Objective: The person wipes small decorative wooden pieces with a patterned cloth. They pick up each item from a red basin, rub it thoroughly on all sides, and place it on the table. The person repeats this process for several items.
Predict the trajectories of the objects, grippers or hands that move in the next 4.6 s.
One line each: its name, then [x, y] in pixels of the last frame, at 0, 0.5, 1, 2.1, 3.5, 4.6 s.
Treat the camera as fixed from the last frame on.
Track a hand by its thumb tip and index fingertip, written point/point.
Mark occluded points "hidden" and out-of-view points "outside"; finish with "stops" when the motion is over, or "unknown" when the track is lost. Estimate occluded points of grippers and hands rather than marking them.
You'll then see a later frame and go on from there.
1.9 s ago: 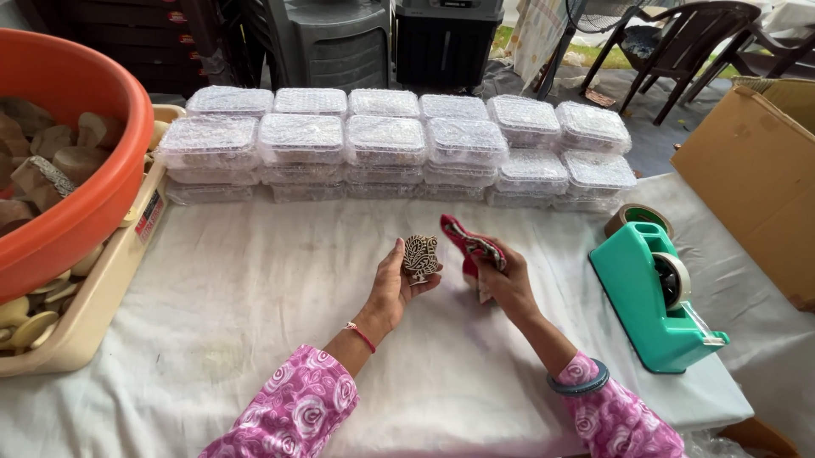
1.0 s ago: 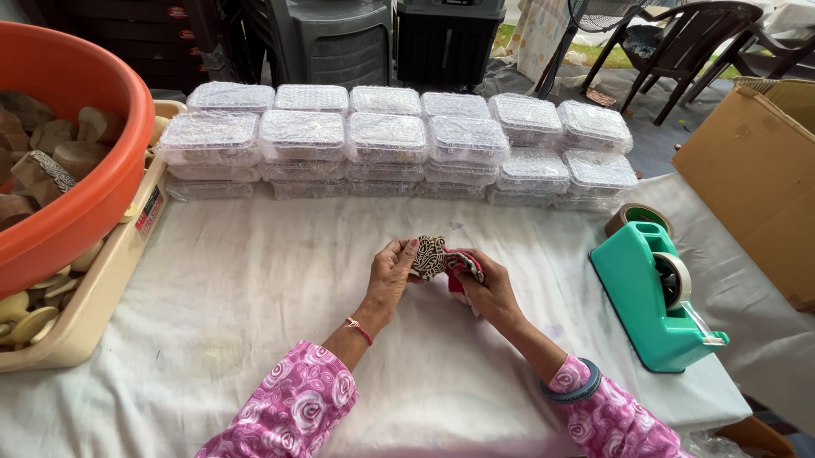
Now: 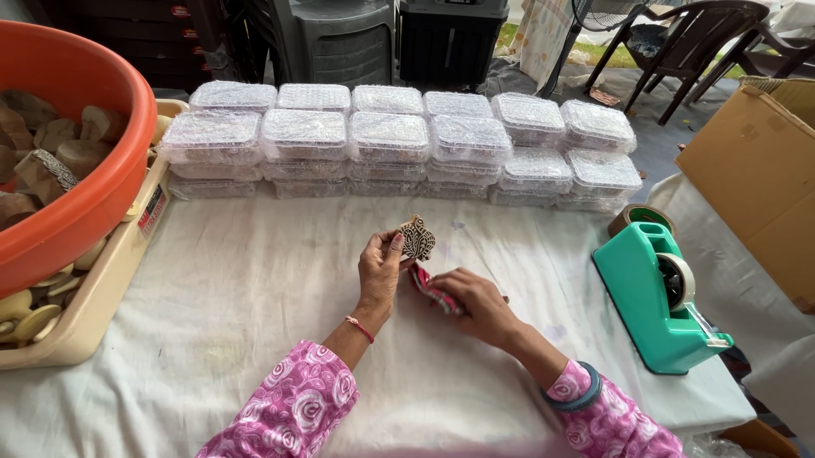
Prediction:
carved wooden printing block with scalloped edge: [415, 239] [421, 247] [419, 247] [422, 246] [445, 259] [447, 252]
red patterned cloth: [436, 293] [487, 243] [439, 303] [433, 299] [473, 279] [479, 274]
left hand: [399, 234]/[405, 234] [403, 236]/[410, 239] [403, 237]/[409, 237] [407, 237]/[411, 236] [417, 243]/[431, 241] [439, 265]/[438, 258]
right hand: [454, 303]/[432, 278] [483, 256]/[487, 236] [452, 322]/[423, 301] [450, 313]/[425, 283] [460, 270]/[454, 255] [466, 263]/[467, 257]

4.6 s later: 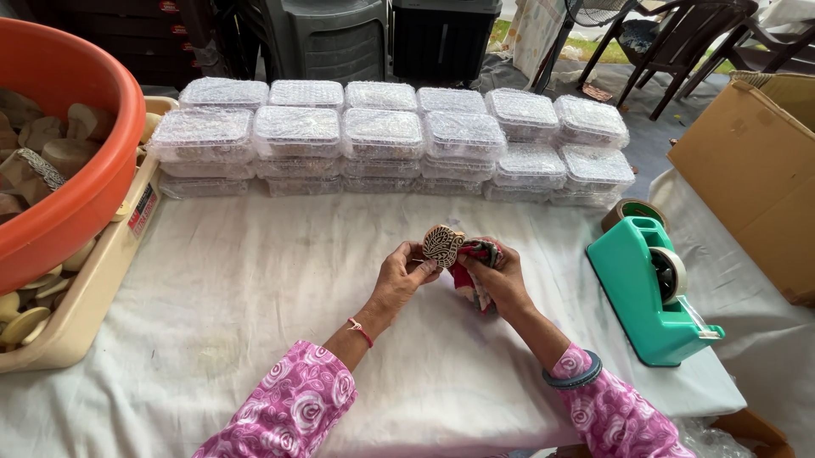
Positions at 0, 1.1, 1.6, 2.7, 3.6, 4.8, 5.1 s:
carved wooden printing block with scalloped edge: [442, 246] [434, 239] [436, 239] [430, 237] [429, 244] [439, 256] [446, 274]
red patterned cloth: [474, 267] [485, 247] [461, 271] [479, 247] [445, 246] [478, 249] [462, 257]
left hand: [434, 258]/[433, 251] [426, 252]/[425, 245] [429, 254]/[427, 246] [425, 252]/[422, 244] [431, 255]/[429, 249] [432, 265]/[435, 241] [440, 275]/[444, 256]
right hand: [461, 257]/[462, 250] [485, 241]/[486, 225] [457, 270]/[450, 251] [478, 253]/[476, 233] [455, 269]/[441, 247] [476, 246]/[476, 230] [460, 262]/[453, 242]

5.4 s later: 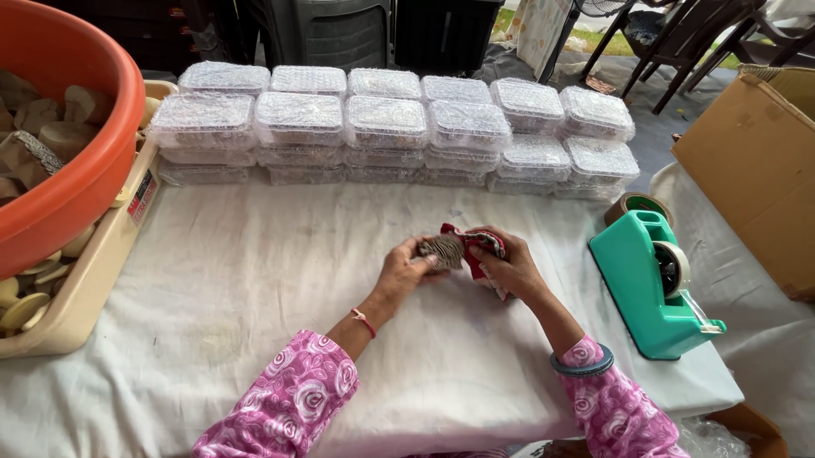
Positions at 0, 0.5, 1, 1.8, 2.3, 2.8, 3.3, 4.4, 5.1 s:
carved wooden printing block with scalloped edge: [442, 252] [434, 240] [440, 243] [432, 235] [430, 232] [440, 237] [442, 242] [439, 248] [432, 238]
red patterned cloth: [480, 253] [476, 257] [482, 250] [468, 256] [466, 256] [467, 263] [471, 262] [469, 264] [464, 264]
left hand: [436, 258]/[439, 242] [424, 244]/[425, 235] [434, 258]/[433, 244] [431, 251]/[425, 239] [430, 249]/[424, 237] [439, 255]/[435, 246] [446, 263]/[442, 255] [421, 237]/[427, 221] [420, 237]/[424, 217]
right hand: [471, 251]/[465, 237] [468, 253]/[464, 239] [478, 242]/[472, 231] [464, 259]/[459, 241] [463, 258]/[460, 241] [454, 260]/[451, 243] [453, 258]/[452, 249] [452, 260]/[449, 249] [452, 261]/[449, 242]

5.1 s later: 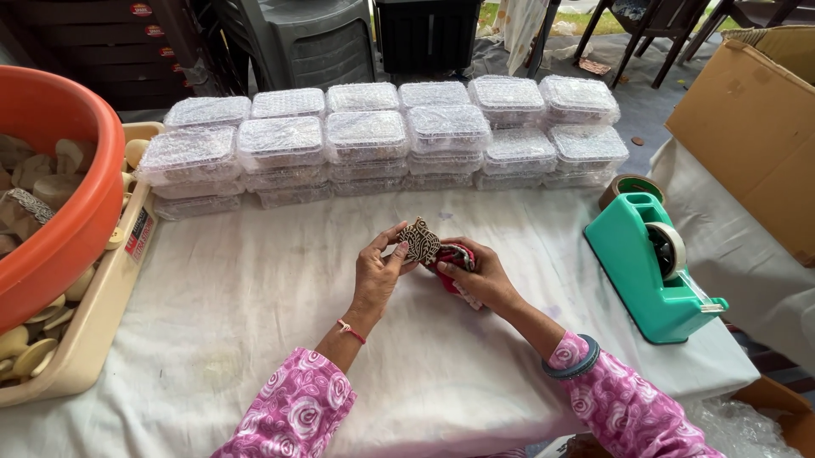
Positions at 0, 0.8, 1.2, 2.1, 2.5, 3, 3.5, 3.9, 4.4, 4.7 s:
carved wooden printing block with scalloped edge: [419, 243] [416, 239] [418, 236] [420, 246] [428, 264] [434, 268] stops
red patterned cloth: [455, 265] [439, 283] [447, 259] [544, 262] stops
left hand: [406, 243]/[409, 222] [402, 241]/[401, 222] [408, 243]/[406, 223] [405, 245]/[407, 229] [416, 253]/[416, 236] [423, 257]/[423, 239] [411, 261]/[415, 245] [429, 286]/[426, 251] [426, 288]/[422, 259] [426, 291]/[421, 264]
right hand: [440, 264]/[437, 244] [431, 293]/[424, 273] [450, 260]/[456, 250] [454, 256]/[457, 231] [447, 271]/[441, 236] [450, 265]/[441, 247] [456, 261]/[448, 254] [457, 262]/[447, 254] [455, 267]/[447, 258] [455, 264]/[447, 250]

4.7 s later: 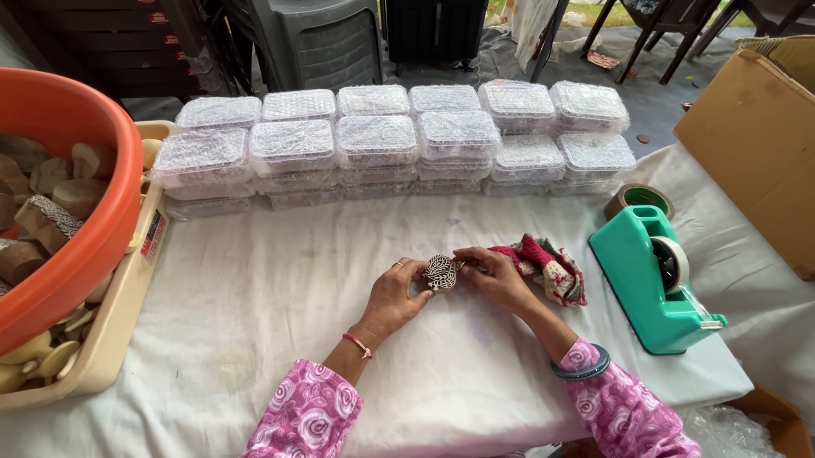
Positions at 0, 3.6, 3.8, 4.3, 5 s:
red patterned cloth: [548, 268] [508, 271] [500, 269] [503, 267] [524, 272]
paisley-shaped carved wooden printing block: hidden hidden [210, 248] [356, 285] [355, 292]
left hand: [431, 295]/[427, 268] [135, 247]/[154, 192] [246, 264]/[254, 220] [346, 280]/[346, 257] [372, 317]/[349, 268]
right hand: [461, 269]/[453, 253] [504, 250]/[518, 237] [499, 249]/[513, 235] [501, 255]/[516, 236] [528, 267]/[510, 246]

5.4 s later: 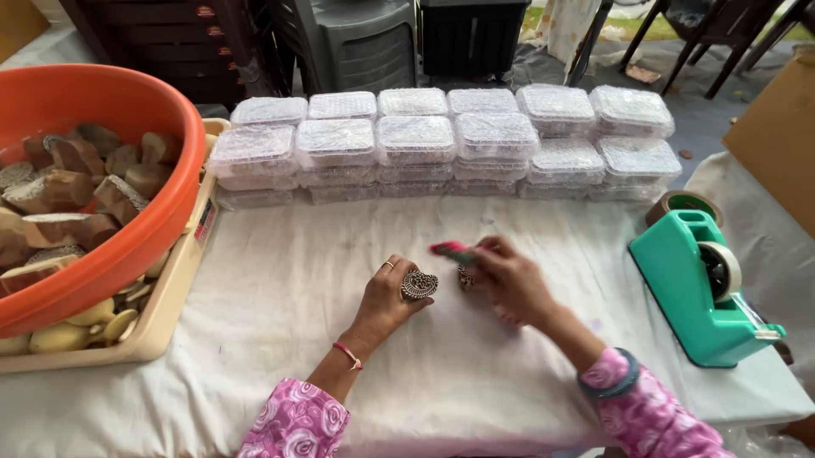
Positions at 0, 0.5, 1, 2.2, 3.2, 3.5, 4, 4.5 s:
red patterned cloth: [474, 263] [428, 285] [452, 296] [449, 300] [454, 308] [452, 310] [451, 316] [440, 315]
paisley-shaped carved wooden printing block: [418, 284] [409, 280] [406, 273] [407, 270] [428, 274] [416, 267] [418, 270] [410, 268]
left hand: [432, 304]/[416, 269] [426, 295]/[399, 230] [425, 288]/[389, 222] [421, 282]/[388, 222] [432, 300]/[422, 241] [424, 291]/[413, 241] [426, 288]/[413, 248] [420, 281]/[402, 250]
right hand: [478, 276]/[469, 252] [435, 282]/[424, 267] [452, 279]/[436, 266] [455, 293]/[430, 279] [451, 264]/[442, 250] [448, 269]/[439, 259] [450, 279]/[436, 266] [434, 278]/[428, 265]

